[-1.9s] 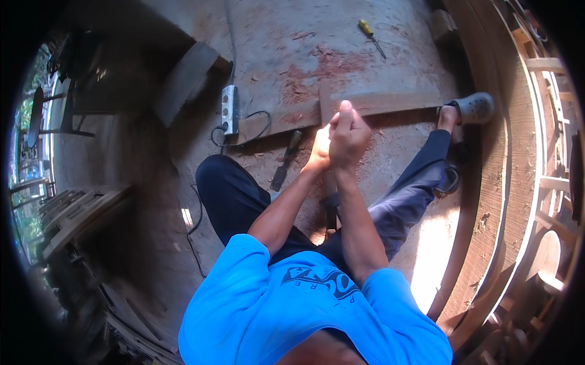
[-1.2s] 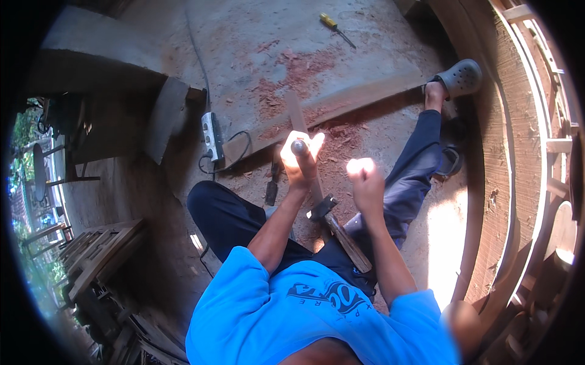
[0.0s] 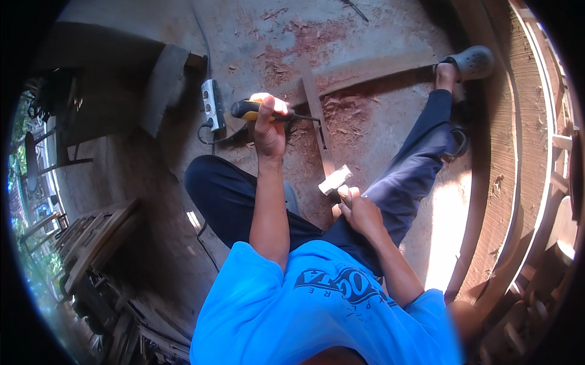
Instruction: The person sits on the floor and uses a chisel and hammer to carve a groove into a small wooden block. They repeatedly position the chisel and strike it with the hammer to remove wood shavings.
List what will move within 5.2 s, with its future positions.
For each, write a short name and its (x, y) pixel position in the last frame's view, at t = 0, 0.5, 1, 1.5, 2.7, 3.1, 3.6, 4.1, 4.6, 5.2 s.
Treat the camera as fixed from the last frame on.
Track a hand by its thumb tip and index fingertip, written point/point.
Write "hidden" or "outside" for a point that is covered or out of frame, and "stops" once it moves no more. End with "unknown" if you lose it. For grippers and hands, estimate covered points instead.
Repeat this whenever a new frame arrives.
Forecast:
steel hammer with wooden handle: (344, 193) (346, 199) (347, 198) (357, 184) (307, 127) (552, 80) (480, 38) (343, 103) hidden (375, 134)
narrow chisel with black and yellow handle: (269, 113) (260, 116) (270, 111) (275, 117) (297, 122) (306, 112) (318, 109) (325, 107) (332, 105) (324, 113)
left hand: (266, 99)/(269, 100) (244, 100)/(251, 105) (268, 98)/(270, 101) (282, 105)/(279, 105) (318, 125)/(309, 115) (330, 108)/(321, 108) (336, 101)/(334, 102) (353, 107)/(349, 87) (351, 106)/(342, 105) (340, 129)/(333, 109)
right hand: (342, 206)/(353, 199) (329, 145)/(326, 120) (345, 181)/(353, 172) (356, 202)/(363, 186) (331, 135)/(334, 122) (396, 137)/(416, 95) (460, 93)/(455, 56) (367, 113)/(372, 100) unknown

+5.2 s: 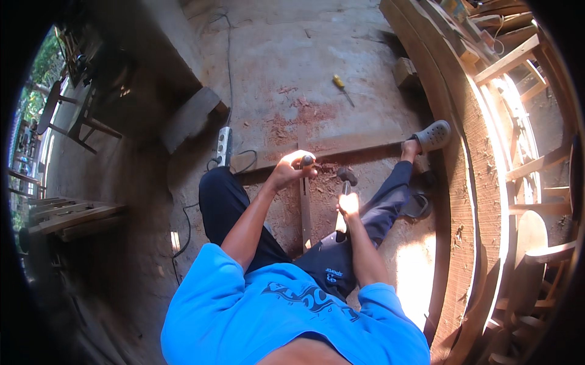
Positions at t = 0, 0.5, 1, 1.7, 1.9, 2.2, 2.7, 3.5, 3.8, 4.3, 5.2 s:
narrow chisel with black and yellow handle: (307, 162) (295, 168) (312, 163) (309, 162) (311, 162) (313, 161) (312, 156) (343, 139) (363, 191) (353, 199) (353, 199)
narrow wooden block with groove: (305, 196) (305, 196) (305, 196) (305, 196) (305, 196) (305, 196) (305, 196) (305, 196) (305, 196) (306, 183) (306, 177)
left hand: (317, 174)/(314, 162) (312, 167)/(308, 163) (320, 174)/(317, 170) (322, 169)/(319, 167) (326, 168)/(323, 166) (329, 171)/(326, 170) (326, 166)/(323, 164) (348, 152)/(345, 123) (280, 170)/(276, 162) (321, 196)/(300, 179) (320, 197)/(301, 177)
right hand: (338, 194)/(339, 197) (288, 157)/(290, 165) (303, 148)/(308, 163) (305, 148)/(308, 163) (306, 144)/(308, 161) (299, 150)/(308, 164) (306, 141)/(306, 159) (334, 134)/(338, 122) (358, 183)/(366, 182) (318, 223)/(323, 210) (305, 239)/(314, 235)

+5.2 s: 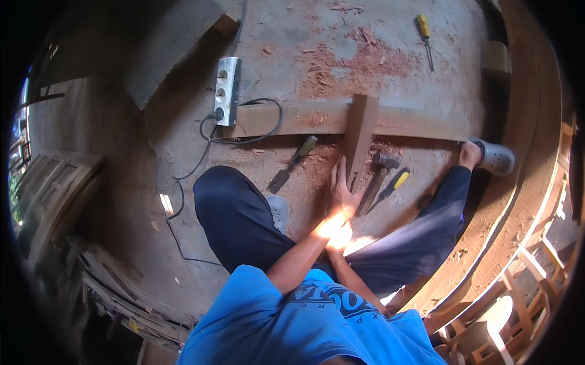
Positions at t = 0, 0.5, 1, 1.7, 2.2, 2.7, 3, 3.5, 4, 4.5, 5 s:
steel hammer with wooden handle: (378, 176) (378, 176) (372, 167) (350, 243) (347, 235) (347, 235) (347, 234) (347, 235) (362, 238) (445, 292) (443, 305)
wide chisel with olive-yellow handle: (293, 162) (294, 156) (310, 151) (409, 224) (397, 217) (401, 218) (401, 213) (401, 213) (396, 223) (391, 226) (390, 228)
narrow wooden block with groove: (352, 169) (346, 178) (346, 191) stops
left hand: (359, 188)/(341, 154) (302, 141)/(285, 133) (326, 137)/(308, 123) (435, 191)/(415, 161) (419, 207)/(410, 194) (417, 217)/(408, 204) (416, 212)/(406, 199) (416, 211)/(406, 197) (406, 223)/(401, 212) (399, 228)/(398, 210) (398, 228)/(396, 213)
right hand: (325, 220)/(335, 213) (328, 206)/(337, 198) (356, 179)/(367, 179) (347, 264)/(362, 244) (344, 243)/(357, 223) (343, 244)/(357, 225) (343, 243)/(356, 225) (343, 244)/(356, 227) (353, 242)/(360, 229) (425, 293)/(437, 285) (422, 308)/(436, 298)

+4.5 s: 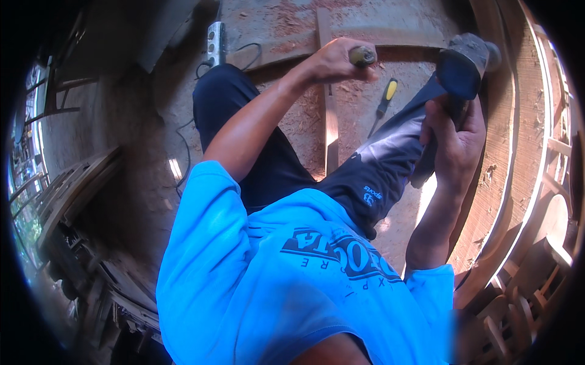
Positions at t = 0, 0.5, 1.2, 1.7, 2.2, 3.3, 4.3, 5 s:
steel hammer with wooden handle: (453, 96) (456, 97) (373, 62) (534, 91) (410, 105) (408, 128) (427, 55) (423, 119)
wide chisel with olive-yellow handle: (355, 61) (354, 61) (349, 57) (344, 54) (338, 120) (357, 47) (345, 59) (342, 53)
left hand: (375, 79)/(368, 67) (375, 81)/(367, 69) (366, 77)/(372, 54) (361, 72)/(354, 64) (345, 144)/(352, 135) (384, 64)/(368, 55) (373, 70)/(359, 61) (374, 63)/(356, 59)
right hand: (427, 103)/(437, 91) (427, 104)/(437, 87) (371, 76)/(384, 67) (474, 68)/(478, 65) (395, 117)/(402, 113) (392, 142)/(396, 142) (409, 84)/(417, 71) (408, 131)/(415, 117)

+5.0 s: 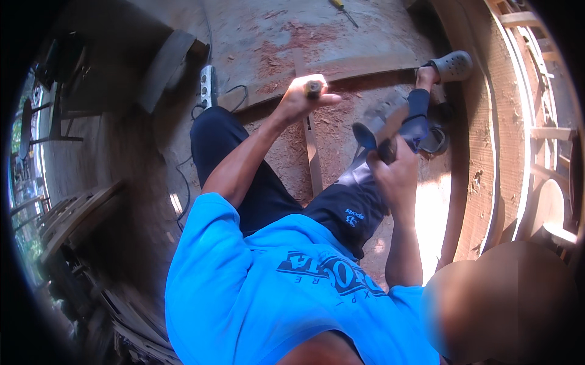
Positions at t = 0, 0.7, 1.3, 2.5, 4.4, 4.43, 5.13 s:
steel hammer with wooden handle: (385, 140) (372, 148) (405, 105) (405, 111) (383, 150) (384, 148) (352, 113)
wide chisel with olive-yellow handle: (312, 91) (322, 82) (327, 95) (325, 92) (326, 103) (326, 103) hidden
left hand: (340, 96)/(325, 95) (352, 88)/(334, 86) (354, 105)/(338, 103) (353, 102)/(334, 99) (353, 113)/(337, 109) (352, 114)/(337, 109) (347, 125)/(339, 112)
right hand: (372, 153)/(379, 139) (360, 164)/(364, 154) (382, 124)/(387, 115) (377, 129)/(384, 105) (369, 166)/(373, 152) (370, 165)/(374, 152) (348, 134)/(355, 121)

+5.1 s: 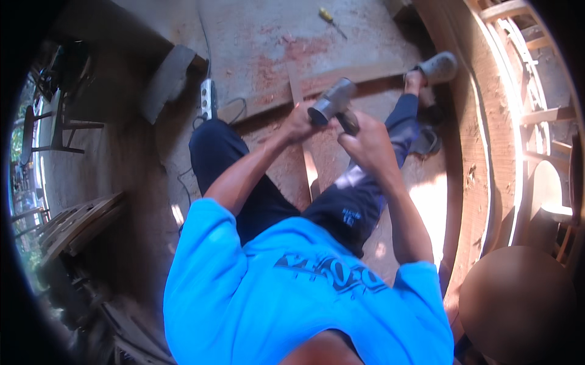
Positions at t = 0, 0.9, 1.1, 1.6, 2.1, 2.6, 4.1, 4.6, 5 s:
steel hammer with wooden handle: (343, 114) (346, 178) (324, 182) (323, 184) (323, 183) (324, 183) (315, 60) (352, 78) (364, 105)
wide chisel with olive-yellow handle: hidden (289, 72) (264, 63) (278, 105) (281, 108) (282, 109) (285, 101) (284, 103) (282, 105)
left hand: (339, 128)/(331, 116) (312, 61)/(303, 64) (293, 58)/(267, 53) (287, 94)/(280, 96) (290, 97)/(284, 100) (293, 99)/(285, 102) (302, 98)/(299, 90) (301, 63)/(300, 61) (294, 103)/(295, 102)
right hand: (340, 133)/(346, 121) (343, 187)/(348, 180) (326, 193)/(336, 186) (326, 194)/(334, 190) (325, 195)/(334, 189) (325, 194)/(334, 190) (329, 91)/(336, 81) (353, 105)/(352, 79) (358, 128)/(365, 113)

